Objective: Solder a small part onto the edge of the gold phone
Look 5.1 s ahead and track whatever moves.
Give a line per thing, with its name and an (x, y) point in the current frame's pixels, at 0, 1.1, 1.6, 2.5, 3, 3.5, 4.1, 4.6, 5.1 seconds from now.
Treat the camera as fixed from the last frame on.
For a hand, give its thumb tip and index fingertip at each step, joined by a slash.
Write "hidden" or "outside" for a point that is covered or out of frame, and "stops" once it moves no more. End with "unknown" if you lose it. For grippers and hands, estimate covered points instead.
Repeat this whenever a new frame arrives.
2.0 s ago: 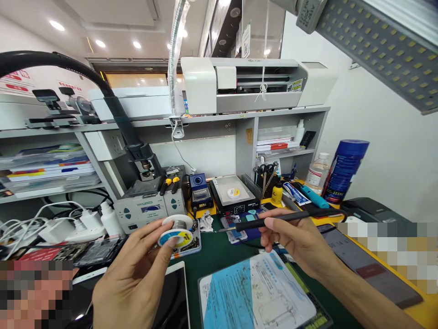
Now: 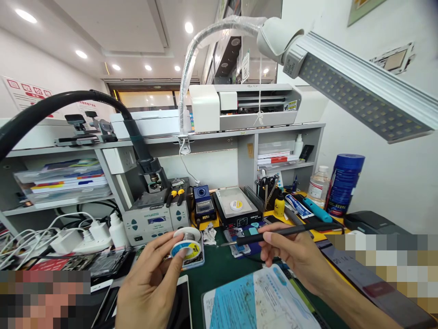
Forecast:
solder wire spool with blue and yellow label: (186, 246) (188, 247) (189, 248) (191, 248) (193, 248) (193, 248) (215, 269) stops
black soldering iron: (275, 234) (273, 235) (273, 235) (273, 236) (274, 236) (277, 227) (287, 222) stops
gold phone with white bezel: (178, 307) (178, 307) (178, 307) (178, 307) (178, 307) (178, 307) (178, 307) outside outside
left hand: (183, 253)/(182, 240) (187, 252)/(187, 240) (189, 253)/(190, 240) (187, 253)/(189, 239) (190, 254)/(191, 241) (193, 248)/(192, 242) (206, 262)/(196, 260) (188, 315)/(167, 315) outside/(169, 312)
right hand: (264, 233)/(260, 234) (263, 233)/(260, 234) (263, 233)/(259, 235) (262, 236)/(258, 236) (263, 235)/(259, 236) (268, 224)/(265, 225) (276, 218)/(276, 222) (277, 221)/(278, 227) (279, 218)/(281, 223)

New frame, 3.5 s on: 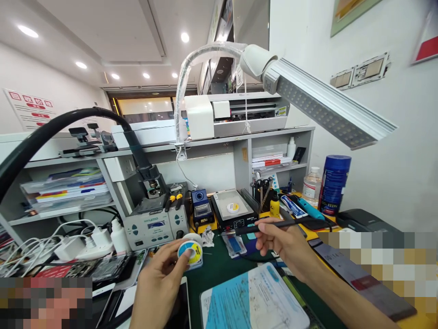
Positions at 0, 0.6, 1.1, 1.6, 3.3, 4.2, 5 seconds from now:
solder wire spool with blue and yellow label: (190, 249) (213, 270) stops
black soldering iron: (267, 227) (276, 222) (273, 223) (277, 222) (271, 222) (247, 229) (252, 230)
gold phone with white bezel: (179, 309) (179, 309) outside outside (173, 293) (181, 296) outside
left hand: (190, 250)/(190, 244) (204, 263)/(195, 262) (187, 314)/(167, 315) outside/(169, 312) (179, 268)/(175, 246) (192, 304)/(175, 254) outside/(152, 319)
right hand: (259, 224)/(257, 226) (266, 218)/(267, 223) (267, 221)/(269, 227) (269, 218)/(271, 223) (267, 216)/(274, 223) (237, 223)/(242, 237) (242, 225)/(248, 237)

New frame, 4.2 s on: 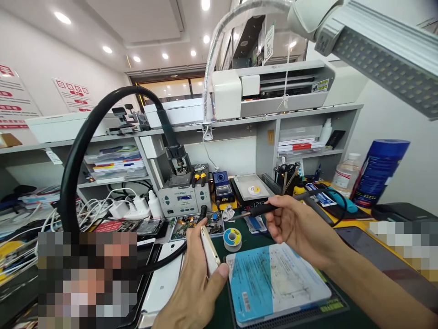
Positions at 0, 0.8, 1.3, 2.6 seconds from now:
black soldering iron: (277, 205) (282, 206) (284, 211) (289, 226)
gold phone with white bezel: (210, 254) (207, 298) (210, 294) (224, 277)
left hand: (223, 259)/(206, 221) (207, 278)/(192, 264) (209, 275)/(189, 264) (228, 242)/(226, 262)
right hand: (267, 199)/(271, 211) (271, 201)/(277, 212) (271, 209)/(275, 219) (283, 230)/(274, 224)

